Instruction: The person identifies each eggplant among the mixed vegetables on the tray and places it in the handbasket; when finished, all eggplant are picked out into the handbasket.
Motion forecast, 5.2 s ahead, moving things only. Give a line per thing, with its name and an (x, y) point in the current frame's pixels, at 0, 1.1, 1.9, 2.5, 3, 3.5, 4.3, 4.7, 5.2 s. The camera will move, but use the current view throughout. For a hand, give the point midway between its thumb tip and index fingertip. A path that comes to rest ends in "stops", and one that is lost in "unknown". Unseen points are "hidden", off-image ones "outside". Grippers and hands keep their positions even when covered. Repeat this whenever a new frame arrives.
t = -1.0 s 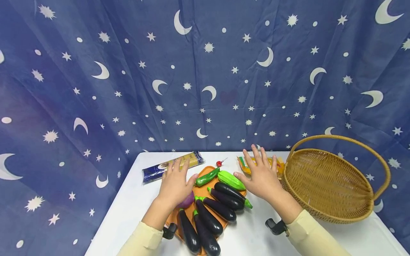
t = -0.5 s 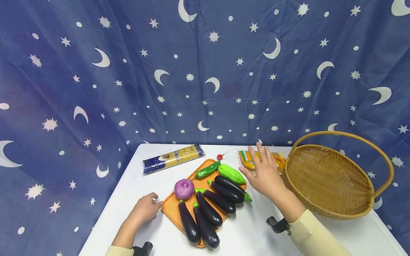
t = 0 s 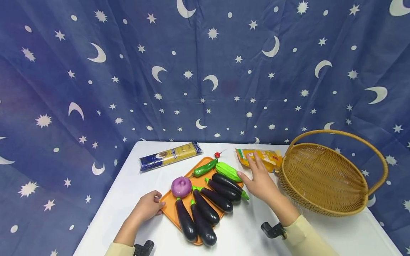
dark purple eggplant with green stem: (228, 183) (228, 183) (227, 183) (228, 182) (230, 178) (232, 173) (237, 165) (243, 159) (253, 156)
right hand: (242, 163) (243, 179) (238, 188) (240, 187) (242, 183) (244, 178) (249, 171) (256, 166) (265, 162)

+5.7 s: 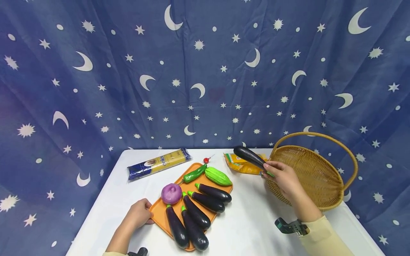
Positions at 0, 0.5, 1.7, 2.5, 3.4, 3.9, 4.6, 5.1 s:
dark purple eggplant with green stem: (251, 157) (267, 158) (299, 169) (300, 178) (297, 192) stops
right hand: (263, 164) (278, 164) (310, 176) (308, 183) (298, 172) (284, 163) (255, 160) (245, 162)

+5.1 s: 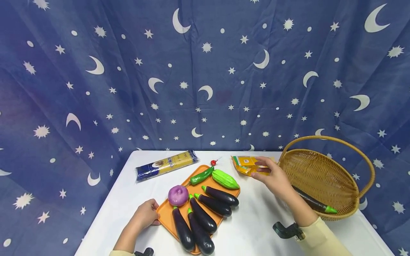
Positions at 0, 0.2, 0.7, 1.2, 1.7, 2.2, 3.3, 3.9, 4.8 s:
dark purple eggplant with green stem: (222, 196) (222, 196) (222, 196) (222, 196) (222, 196) (220, 195) (221, 193) (224, 185) (234, 167)
right hand: (253, 166) (248, 168) (240, 179) (236, 187) (231, 195) (227, 198) (228, 196) (230, 188) (242, 173)

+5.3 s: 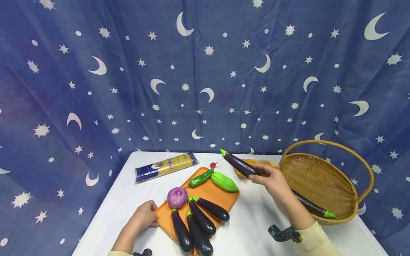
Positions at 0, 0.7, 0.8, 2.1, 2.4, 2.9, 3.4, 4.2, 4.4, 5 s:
dark purple eggplant with green stem: (242, 165) (254, 162) (257, 161) (281, 164) (286, 165) (300, 170) (309, 176) (313, 183) (313, 185) (311, 191)
right hand: (250, 171) (262, 168) (265, 168) (289, 170) (293, 172) (307, 177) (316, 184) (320, 189) (320, 191) (317, 194)

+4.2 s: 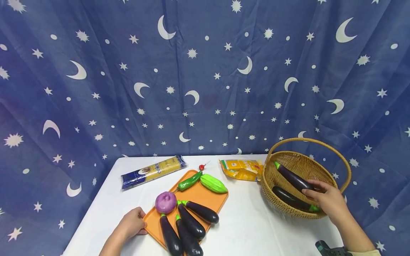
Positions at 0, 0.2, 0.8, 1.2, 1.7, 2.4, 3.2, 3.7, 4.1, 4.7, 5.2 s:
dark purple eggplant with green stem: (295, 179) (295, 181) (293, 187) (291, 190) (295, 189) (296, 193) stops
right hand: (304, 185) (304, 186) (301, 190) (300, 192) (301, 192) (300, 178) (280, 169) (267, 168) (253, 170) (240, 172) (229, 180)

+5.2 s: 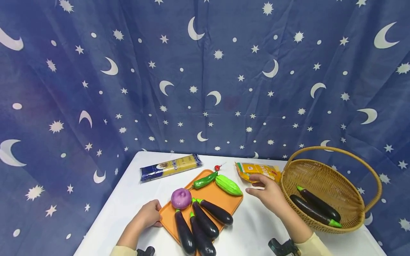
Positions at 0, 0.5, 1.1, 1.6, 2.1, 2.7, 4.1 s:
right hand: (247, 183) (237, 186) (229, 190) (224, 194) (219, 200) (215, 207) (215, 210)

